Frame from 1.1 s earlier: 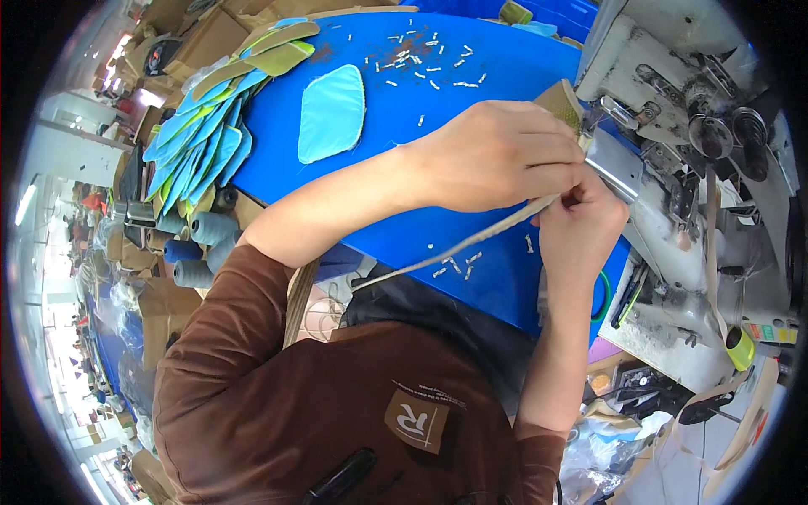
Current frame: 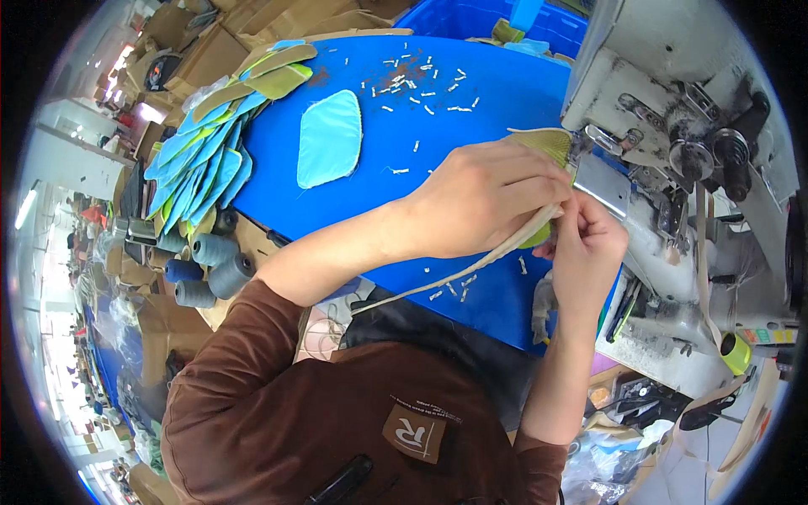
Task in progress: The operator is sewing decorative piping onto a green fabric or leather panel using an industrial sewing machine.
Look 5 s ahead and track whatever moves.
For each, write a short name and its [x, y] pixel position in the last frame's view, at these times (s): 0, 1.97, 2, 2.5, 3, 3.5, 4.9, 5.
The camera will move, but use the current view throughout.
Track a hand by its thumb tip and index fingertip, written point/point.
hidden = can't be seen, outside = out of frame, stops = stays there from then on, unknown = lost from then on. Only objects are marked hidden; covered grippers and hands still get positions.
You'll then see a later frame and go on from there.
green mesh fabric panel: [543, 158] [546, 134] [544, 134] [520, 195] [530, 237] [537, 219] [554, 154] [557, 151]
left hand: [542, 210]/[566, 193] [533, 197]/[559, 188] [533, 200]/[559, 191] [537, 210]/[558, 197] [542, 218]/[564, 201] [542, 226]/[561, 210] [545, 208]/[563, 196] [543, 205]/[561, 190]
right hand: [561, 192]/[545, 199] [524, 202]/[524, 211] [525, 203]/[524, 213] [541, 206]/[534, 213] [565, 200]/[555, 197] [564, 203]/[561, 209] [558, 198]/[551, 196] [556, 197]/[548, 198]

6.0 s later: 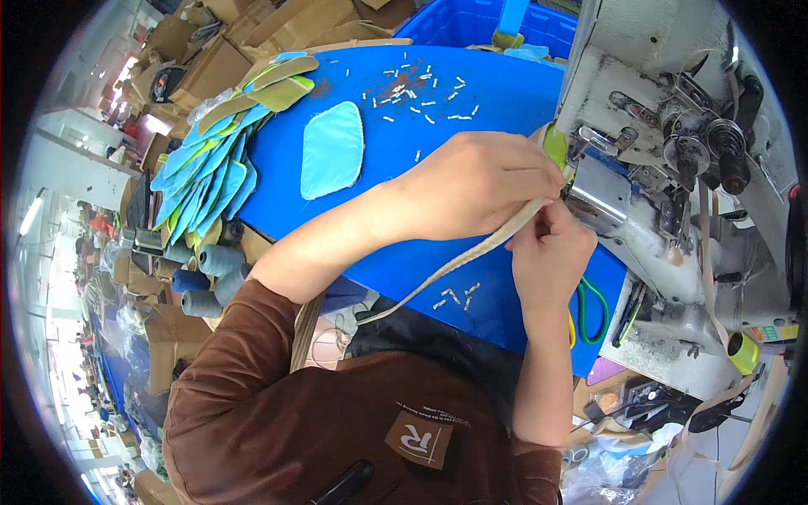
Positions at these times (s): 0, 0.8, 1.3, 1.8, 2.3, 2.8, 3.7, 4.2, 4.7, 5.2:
green mesh fabric panel: [552, 149] [535, 154] [534, 206] [536, 159] [528, 155] [553, 168] [557, 175] [554, 173] [541, 155] [537, 150]
beige piping strip: [482, 247] [492, 249] [493, 261] [497, 269] [495, 271] [489, 241] [484, 251] [480, 255] [481, 271] [491, 268]
left hand: [528, 200]/[553, 192] [537, 201]/[563, 193] [541, 223]/[559, 200] [539, 227]/[560, 211] [541, 225]/[564, 209] [536, 201]/[551, 190] [541, 202]/[551, 191] [537, 204]/[548, 192] [531, 222]/[551, 212] [536, 221]/[558, 212]
right hand: [522, 205]/[525, 214] [542, 204]/[539, 217] [566, 199]/[547, 202] [560, 222]/[552, 229] [565, 209]/[557, 209] [586, 318]/[598, 311] [592, 376]/[615, 383] [521, 311]/[539, 300] [536, 218]/[534, 217] [540, 212]/[539, 216]

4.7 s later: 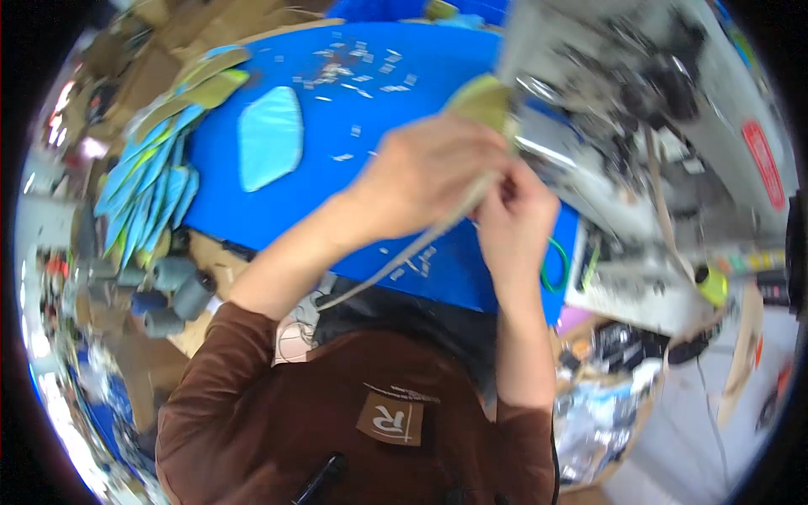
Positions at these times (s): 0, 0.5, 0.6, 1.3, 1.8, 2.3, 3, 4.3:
green mesh fabric panel: [482, 111] [477, 107] [475, 103] [469, 104] [473, 183] [476, 188] [477, 164] [472, 140]
beige piping strip: [436, 232] [444, 228] [442, 223] [433, 219] [444, 227] [448, 225] [454, 236] [516, 156]
scissors with green and yellow handles: [552, 261] [552, 261] [552, 261] [552, 261] [552, 261] [552, 261] [552, 261] [601, 267]
left hand: [479, 176]/[499, 164] [484, 175]/[506, 163] [478, 172]/[503, 157] [480, 163]/[501, 152] [488, 174]/[508, 156] [492, 165]/[512, 148] [494, 170]/[509, 147] [514, 165]/[511, 188]
right hand: [483, 173]/[481, 173] [486, 167]/[486, 171] [485, 164]/[484, 171] [475, 171]/[476, 181] [504, 158]/[493, 168] [508, 177]/[504, 164] [506, 178]/[500, 163] [584, 298]/[596, 273]

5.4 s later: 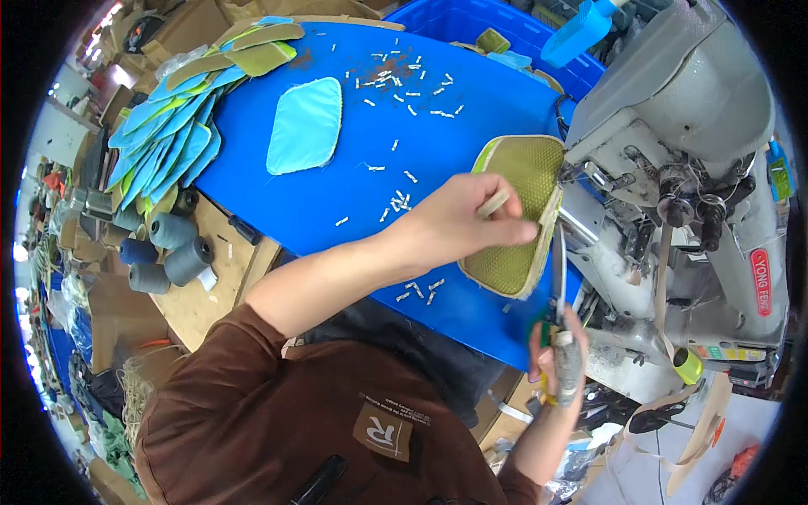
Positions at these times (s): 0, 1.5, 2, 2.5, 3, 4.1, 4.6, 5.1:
beige piping strip: [494, 205] [520, 200] [526, 198] [520, 199] [523, 198] [557, 203] stops
scissors with green and yellow handles: [559, 326] [544, 311] [538, 334] [539, 320] [588, 331] [627, 285] [631, 272] [624, 289]
left hand: [532, 222]/[519, 226] [553, 218]/[545, 234] [555, 214]/[550, 234] [552, 218]/[544, 237] [551, 225]/[534, 224] [547, 202]/[551, 192] [552, 204]/[551, 190] [546, 198]/[554, 185]
right hand: [531, 352]/[543, 329] [577, 321]/[511, 327] [571, 351]/[502, 361] [575, 329]/[500, 335] [612, 356]/[540, 334] [610, 315]/[630, 293] [612, 311]/[648, 284] [604, 310]/[639, 300]

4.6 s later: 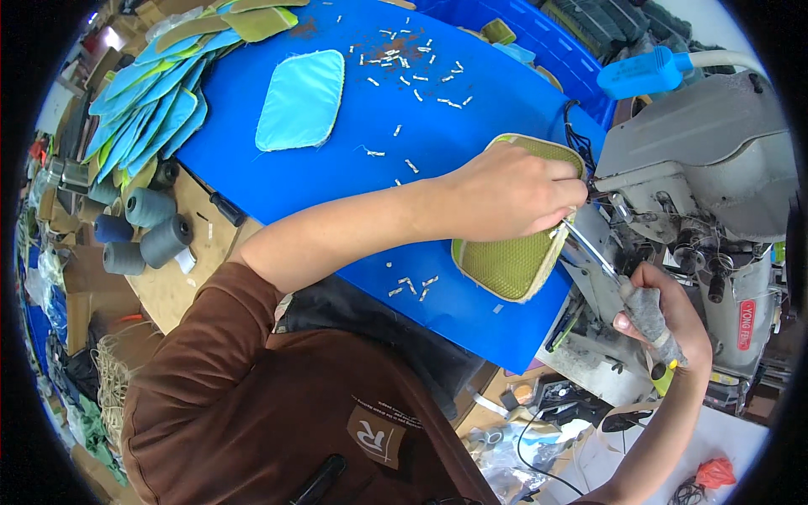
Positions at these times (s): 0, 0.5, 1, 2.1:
green mesh fabric panel: [515, 227] [516, 227] [522, 230] [526, 240]
beige piping strip: [561, 225] [564, 220] [557, 217] [424, 269]
scissors with green and yellow handles: [627, 293] [616, 305] [602, 296] [511, 329]
left hand: [561, 216]/[562, 203] [555, 210]/[566, 198] [551, 224]/[555, 204] [551, 214]/[537, 224]
right hand: [604, 326]/[639, 303] [593, 321]/[628, 315] [573, 321]/[608, 310] [536, 311]/[552, 299]

